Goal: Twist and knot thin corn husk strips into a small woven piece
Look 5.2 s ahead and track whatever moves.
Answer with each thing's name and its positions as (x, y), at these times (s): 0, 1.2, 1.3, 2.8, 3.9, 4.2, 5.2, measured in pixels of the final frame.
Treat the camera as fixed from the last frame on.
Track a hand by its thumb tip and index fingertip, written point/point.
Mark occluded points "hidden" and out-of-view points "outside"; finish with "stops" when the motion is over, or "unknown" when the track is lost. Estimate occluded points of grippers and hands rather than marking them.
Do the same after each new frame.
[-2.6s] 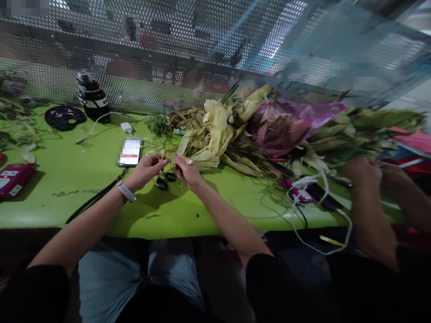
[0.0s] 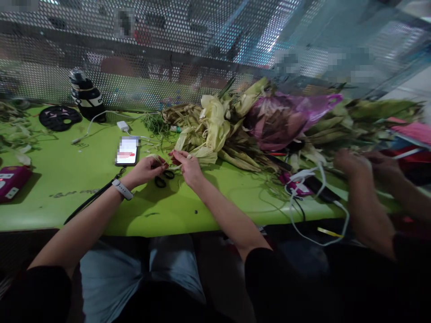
thin knotted corn husk strips: (170, 164) (161, 166) (161, 166) (167, 169) (164, 165) (164, 164) (165, 157)
left hand: (168, 168)/(167, 168) (163, 160)/(162, 159) (163, 162)/(162, 160) (170, 169)/(169, 170) (165, 162)/(161, 167) (164, 161)/(160, 166) (165, 157)/(162, 165)
right hand: (172, 152)/(171, 154) (159, 169)/(162, 171) (159, 171)/(161, 173) (167, 156)/(170, 164) (166, 164)/(167, 163) (165, 164)/(167, 164) (167, 155)/(165, 159)

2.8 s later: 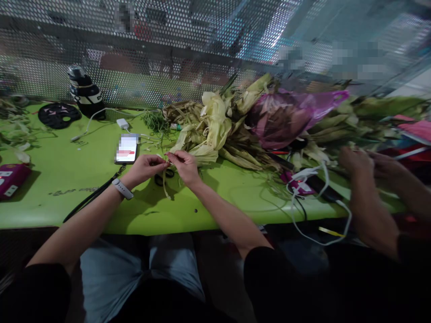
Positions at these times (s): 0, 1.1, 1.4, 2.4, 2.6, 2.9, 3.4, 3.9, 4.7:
thin knotted corn husk strips: (166, 167) (164, 163) (164, 162) (165, 155) (165, 156) (166, 154) (165, 153) (168, 157) (168, 160)
left hand: (170, 167)/(168, 168) (165, 160)/(161, 165) (164, 159)/(159, 165) (165, 155)/(162, 163) (166, 156)/(164, 163) (165, 156)/(166, 156) (166, 157)/(163, 153) (170, 161)/(165, 164) (168, 157)/(164, 165)
right hand: (167, 154)/(170, 162) (166, 162)/(167, 162) (165, 162)/(167, 162) (167, 153)/(165, 157) (168, 151)/(166, 156) (170, 151)/(168, 152) (169, 152)/(168, 152) (172, 150)/(169, 151) (179, 144)/(180, 146)

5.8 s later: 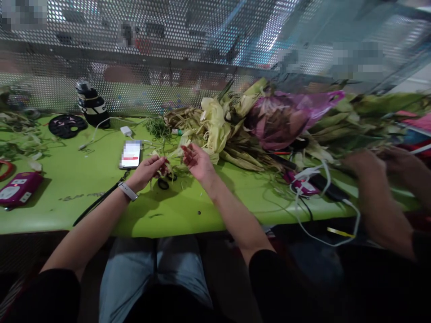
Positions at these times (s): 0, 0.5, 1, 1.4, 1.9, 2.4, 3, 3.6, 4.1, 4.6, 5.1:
thin knotted corn husk strips: (170, 161) (161, 161) (163, 166) (169, 166) (167, 159) (160, 169) (161, 166) (167, 163) stops
left hand: (166, 159)/(166, 164) (161, 155)/(163, 155) (166, 159)/(164, 163) (170, 165)/(167, 172) (159, 154)/(163, 158) (161, 156)/(162, 157) (162, 158)/(161, 156) (165, 162)/(166, 163) (164, 162)/(161, 158) (164, 167)/(163, 167) (167, 170)/(168, 170)
right hand: (191, 143)/(191, 146) (161, 168)/(163, 167) (165, 167)/(166, 170) (169, 161)/(171, 165) (176, 157)/(176, 159) (160, 173)/(164, 173) (164, 170)/(162, 168) (169, 162)/(172, 157) (168, 160)/(174, 154) (167, 167)/(168, 168) (169, 161)/(172, 165)

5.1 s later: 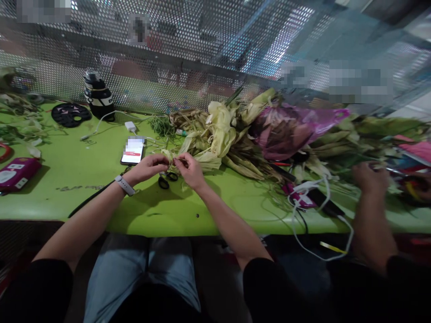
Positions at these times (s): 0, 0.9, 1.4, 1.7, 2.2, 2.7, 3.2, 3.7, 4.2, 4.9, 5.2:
left hand: (170, 168)/(170, 168) (166, 162)/(162, 159) (169, 162)/(167, 163) (170, 164)/(169, 164) (171, 163)/(171, 162) (165, 157)/(160, 156) (164, 156)/(155, 153) (168, 162)/(159, 159) (170, 168)/(163, 162) (170, 171)/(168, 165) (170, 171)/(170, 163)
right hand: (173, 160)/(175, 163) (174, 166)/(175, 166) (175, 162)/(174, 163) (178, 158)/(178, 159) (178, 158)/(178, 160) (187, 153)/(192, 150) (175, 160)/(177, 160) (180, 157)/(177, 154) (171, 165)/(172, 164) (172, 169)/(173, 170) (173, 167)/(174, 168)

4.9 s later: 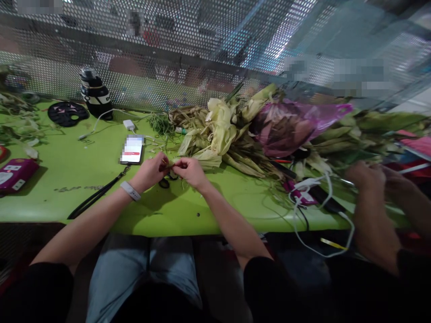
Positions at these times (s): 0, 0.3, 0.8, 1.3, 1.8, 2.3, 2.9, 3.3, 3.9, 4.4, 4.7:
thin knotted corn husk strips: (170, 167) (170, 164) (168, 162) (170, 164) (170, 165) (171, 164) (172, 165) (170, 156) (171, 162) stops
left hand: (169, 171)/(167, 164) (169, 170)/(169, 162) (171, 168)/(167, 158) (173, 170)/(170, 157) (172, 170)/(172, 157) (173, 167)/(172, 152) (171, 157)/(166, 161) (159, 148)/(157, 153) (171, 159)/(168, 167) (173, 167)/(170, 170) (172, 164)/(172, 165)
right hand: (171, 169)/(173, 170) (172, 166)/(174, 167) (172, 164)/(172, 163) (173, 163)/(173, 164) (173, 165)/(172, 164) (174, 161)/(173, 160) (176, 161)/(173, 161) (182, 157)/(181, 157) (173, 166)/(172, 158) (176, 164)/(175, 157) (176, 160)/(176, 158)

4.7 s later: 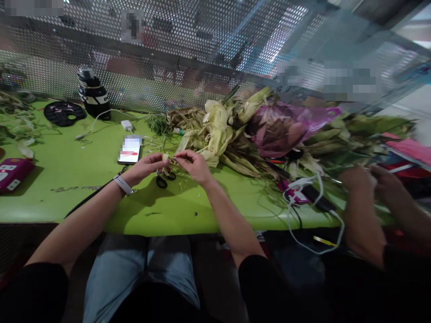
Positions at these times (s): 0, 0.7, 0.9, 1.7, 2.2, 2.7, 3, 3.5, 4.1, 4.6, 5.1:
left hand: (170, 163)/(171, 165) (174, 170)/(173, 171) (169, 163)/(170, 159) (161, 154)/(158, 148) (164, 155)/(163, 152) (168, 159)/(169, 156) (170, 160)/(169, 164) (172, 162)/(169, 168) (173, 163)/(173, 164) (172, 166)/(173, 164) (165, 158)/(163, 158)
right hand: (174, 160)/(174, 158) (189, 148)/(190, 145) (187, 151)/(187, 156) (176, 167)/(178, 170) (168, 165)/(172, 172) (173, 155)/(175, 162) (175, 156)/(178, 165) (181, 150)/(184, 159) (174, 155)/(172, 156) (175, 155)/(169, 152) (171, 160)/(170, 158)

